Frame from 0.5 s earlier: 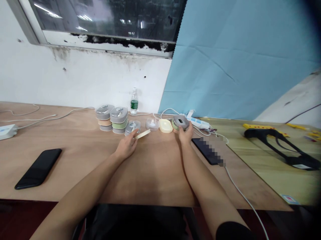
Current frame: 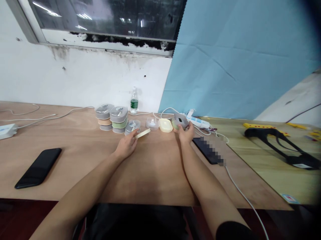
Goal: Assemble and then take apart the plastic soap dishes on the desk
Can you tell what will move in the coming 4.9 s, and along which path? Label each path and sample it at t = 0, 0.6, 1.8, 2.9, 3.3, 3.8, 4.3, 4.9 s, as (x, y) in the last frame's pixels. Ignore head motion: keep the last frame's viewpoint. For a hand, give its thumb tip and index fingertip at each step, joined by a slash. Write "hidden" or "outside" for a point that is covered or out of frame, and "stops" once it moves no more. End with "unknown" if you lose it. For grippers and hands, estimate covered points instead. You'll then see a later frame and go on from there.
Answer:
cream soap dish tray: (143, 133) (144, 134) (140, 135) (167, 122) stops
clear soap dish lid: (132, 125) (132, 125) (132, 125) (132, 125) (132, 125) (132, 125) (134, 128) (140, 140)
gray soap dish body: (132, 128) (132, 128) (132, 128) (132, 128) (132, 128) (132, 128) (135, 132) (141, 142)
left hand: (136, 140)/(138, 129) (137, 139)/(141, 134) (137, 139)/(139, 134) (124, 129)/(121, 122) (123, 128)/(118, 119) (123, 128)/(119, 120) (137, 141)/(138, 132) (140, 149)/(142, 138)

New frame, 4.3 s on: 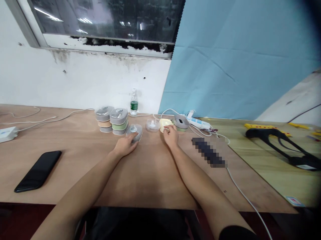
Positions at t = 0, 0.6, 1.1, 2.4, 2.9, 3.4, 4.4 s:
clear soap dish lid: (134, 130) (140, 142) (140, 138) (153, 124) stops
gray soap dish body: (134, 133) (140, 144) (141, 145) (143, 143) (143, 144) (138, 137) (141, 136)
left hand: (137, 142)/(138, 134) (140, 151)/(142, 139) (139, 145)/(137, 131) (142, 154)/(140, 136) (141, 157)/(140, 136) (139, 147)/(133, 130) (139, 149)/(132, 128)
right hand: (166, 129)/(164, 127) (141, 152)/(140, 133) (145, 146)/(144, 133) (159, 128)/(156, 123) (155, 131)/(153, 124) (143, 145)/(142, 131) (149, 141)/(147, 131)

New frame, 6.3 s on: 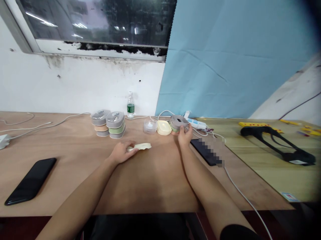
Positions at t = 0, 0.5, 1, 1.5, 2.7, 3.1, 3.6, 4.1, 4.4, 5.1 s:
cream soap dish tray: (141, 147) (141, 146) (141, 146) (137, 145) (165, 121) (163, 124) stops
left hand: (137, 149)/(136, 144) (137, 149)/(136, 143) (136, 148)/(136, 142) (132, 140)/(131, 139) (128, 137)/(128, 139) (134, 145)/(135, 145) (133, 145)/(134, 142) (133, 144)/(132, 137) (126, 137)/(123, 127) (118, 130)/(106, 120)
right hand: (181, 126)/(189, 124) (181, 126)/(188, 124) (183, 126)/(187, 124) (151, 141)/(151, 132) (169, 128)/(169, 126) (166, 130)/(165, 127) (164, 131)/(163, 128) (163, 131)/(162, 128) (164, 131)/(163, 127) (155, 135)/(153, 135)

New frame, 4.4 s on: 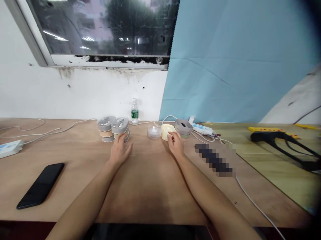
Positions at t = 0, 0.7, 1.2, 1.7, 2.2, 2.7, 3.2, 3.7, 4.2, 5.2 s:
clear soap dish lid: (120, 123) (122, 125) (143, 146) (147, 145) (156, 128) (141, 130) (141, 130) (150, 127) (152, 132) (154, 130)
gray soap dish body: (120, 127) (123, 129) (143, 150) (146, 155) (147, 156) (147, 156) (147, 157) (148, 157) (147, 157) (145, 149)
cream soap dish tray: hidden hidden hidden hidden hidden hidden (148, 166) (149, 166) (149, 166) (142, 163)
left hand: (131, 143)/(127, 133) (123, 135)/(112, 126) (138, 156)/(133, 141) (140, 163)/(137, 140) (141, 165)/(139, 145) (141, 165)/(139, 146) (141, 165)/(140, 147) (142, 165)/(141, 148) (142, 165)/(141, 148) (138, 154)/(136, 143)
right hand: (169, 136)/(167, 133) (160, 141)/(158, 141) (155, 152)/(155, 135) (158, 145)/(153, 144) (164, 134)/(162, 135) (159, 139)/(158, 139) (144, 133)/(143, 133) (146, 127)/(145, 126) (149, 133)/(148, 131) (153, 156)/(151, 147)

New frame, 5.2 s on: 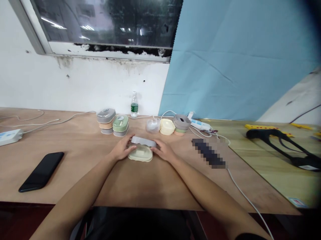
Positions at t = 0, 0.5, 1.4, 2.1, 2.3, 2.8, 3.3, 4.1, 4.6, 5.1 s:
gray soap dish body: (143, 141) (139, 137) (181, 118) (181, 120) (184, 118) stops
cream soap dish tray: (140, 154) (140, 154) (141, 154) (141, 155) (141, 153) (138, 149) (138, 146) (171, 118) (169, 124) (168, 124)
left hand: (136, 146)/(135, 136) (131, 138)/(130, 140) (139, 151)/(138, 143) (139, 158)/(139, 143) (139, 161)/(139, 140) (139, 153)/(135, 137) (136, 148)/(133, 136) (128, 137)/(127, 132) (125, 134)/(120, 122) (123, 133)/(121, 124)
right hand: (151, 148)/(149, 140) (151, 151)/(148, 139) (182, 118)/(183, 117) (181, 121)/(181, 116) (169, 134)/(167, 131) (151, 152)/(146, 152) (151, 149)/(147, 145) (173, 132)/(172, 130) (171, 132)/(170, 128) (169, 133)/(171, 125)

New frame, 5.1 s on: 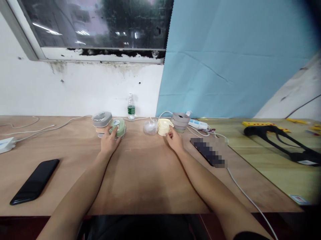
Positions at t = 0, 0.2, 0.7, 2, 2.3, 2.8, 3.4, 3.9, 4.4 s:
green soap dish body: (118, 128) (120, 129) (144, 152) (140, 153) (140, 153) (140, 152) (137, 146) (138, 146) (141, 145)
clear soap dish lid: (117, 124) (119, 125) (144, 147) (148, 123) (149, 125) stops
left hand: (121, 136)/(118, 127) (123, 138)/(120, 128) (141, 167)/(143, 151) (134, 148)/(134, 138) (139, 155)/(139, 145) (140, 163)/(139, 142) (136, 157)/(131, 134) (137, 161)/(131, 134) (139, 161)/(129, 131)
right hand: (167, 134)/(169, 126) (168, 133)/(170, 126) (151, 155)/(149, 139) (154, 133)/(150, 130) (152, 125)/(150, 123) (145, 157)/(142, 142) (143, 153)/(144, 143) (145, 148)/(146, 141) (148, 146)/(149, 140)

